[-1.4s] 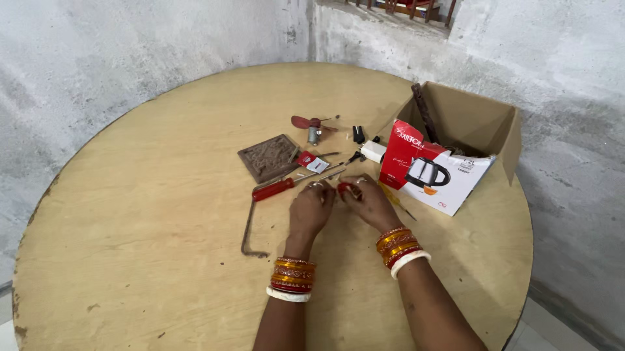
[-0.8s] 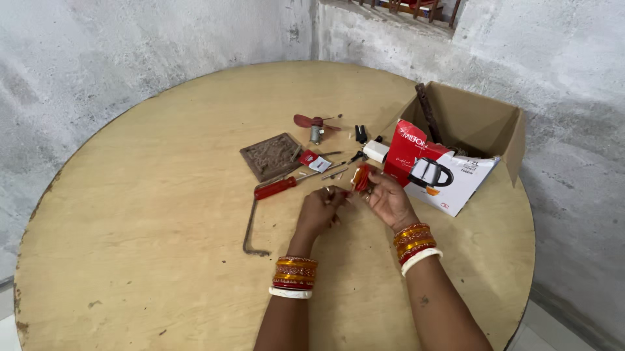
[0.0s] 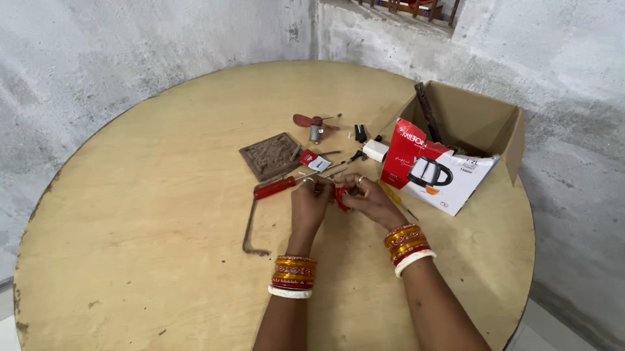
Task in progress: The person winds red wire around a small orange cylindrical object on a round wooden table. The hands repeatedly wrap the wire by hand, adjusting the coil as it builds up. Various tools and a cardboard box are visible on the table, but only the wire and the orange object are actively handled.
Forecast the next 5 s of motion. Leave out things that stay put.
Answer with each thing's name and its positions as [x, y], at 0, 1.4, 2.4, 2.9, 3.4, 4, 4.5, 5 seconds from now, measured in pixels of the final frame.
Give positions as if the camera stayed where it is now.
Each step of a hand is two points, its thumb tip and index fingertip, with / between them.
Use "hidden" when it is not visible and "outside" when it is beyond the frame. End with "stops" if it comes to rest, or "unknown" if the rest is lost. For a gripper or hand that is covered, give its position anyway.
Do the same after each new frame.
red and orange wire coil: [342, 198] [341, 190] [343, 184] stops
left hand: [329, 184]/[329, 185] [332, 190]/[329, 190] [333, 187]/[328, 184] [334, 186]/[332, 181] [337, 185]/[337, 179] [334, 180]/[338, 173] [331, 177]/[339, 176] [346, 185]/[342, 172]
right hand: [344, 198]/[337, 183] [344, 192]/[341, 181] [348, 188]/[343, 177] [351, 184]/[345, 174] [351, 182]/[344, 170] [360, 176]/[353, 171] [361, 174]/[353, 169] [362, 176]/[359, 169]

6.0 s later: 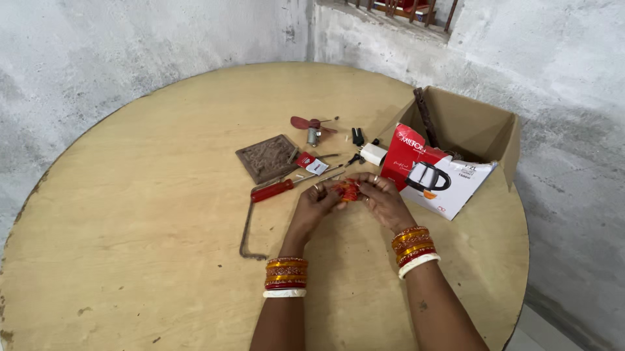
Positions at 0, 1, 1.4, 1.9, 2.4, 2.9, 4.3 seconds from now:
red and orange wire coil: [348, 190] [338, 182] [338, 182] [340, 183] [328, 179] [337, 186] [340, 190]
left hand: [337, 191]/[341, 184] [340, 186]/[335, 173] [338, 185]/[339, 168] [338, 187]/[337, 173] [330, 182]/[330, 168] [338, 189]/[337, 177] [340, 196]/[342, 182]

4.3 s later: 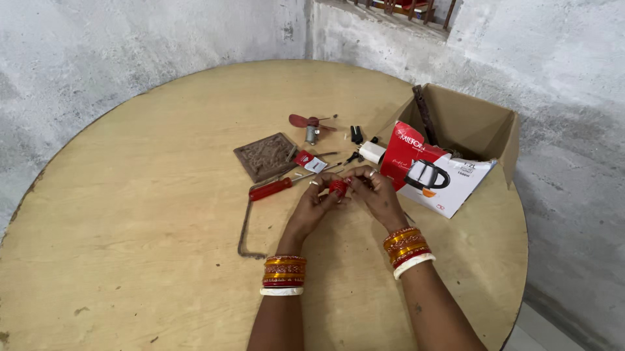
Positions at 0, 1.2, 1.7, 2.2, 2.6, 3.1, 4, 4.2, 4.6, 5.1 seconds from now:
left hand: [338, 193]/[340, 179] [326, 182]/[332, 173] [322, 181]/[329, 173] [321, 178]/[331, 176] [322, 181]/[328, 174] [320, 179]/[325, 173] [324, 180]/[332, 177] [322, 179]/[330, 177] stops

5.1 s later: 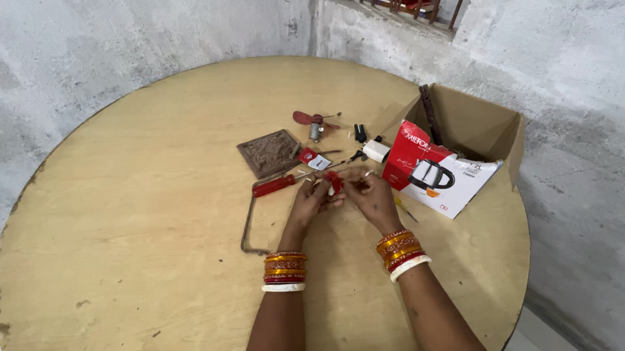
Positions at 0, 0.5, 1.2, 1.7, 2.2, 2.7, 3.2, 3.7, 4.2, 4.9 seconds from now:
red and orange wire coil: [334, 182] [334, 187] [336, 187] [336, 186] [335, 187] [335, 190] [335, 187] [330, 183] [344, 192] [338, 184]
left hand: [325, 178]/[330, 174] [326, 179]/[332, 180] [328, 185]/[339, 184] [331, 184]/[339, 188] [329, 183]/[338, 190] [330, 186]/[337, 192] [325, 181]/[339, 187] [326, 183]/[333, 180] [339, 189]/[346, 190] [334, 184]/[337, 177]
right hand: [345, 184]/[345, 176] [344, 186]/[344, 174] [346, 185]/[344, 181] [347, 186]/[343, 180] [347, 184]/[344, 176] [343, 184]/[343, 179] [347, 185]/[348, 170] [336, 190]/[337, 183] [365, 172]/[364, 168] [356, 183]/[352, 169]

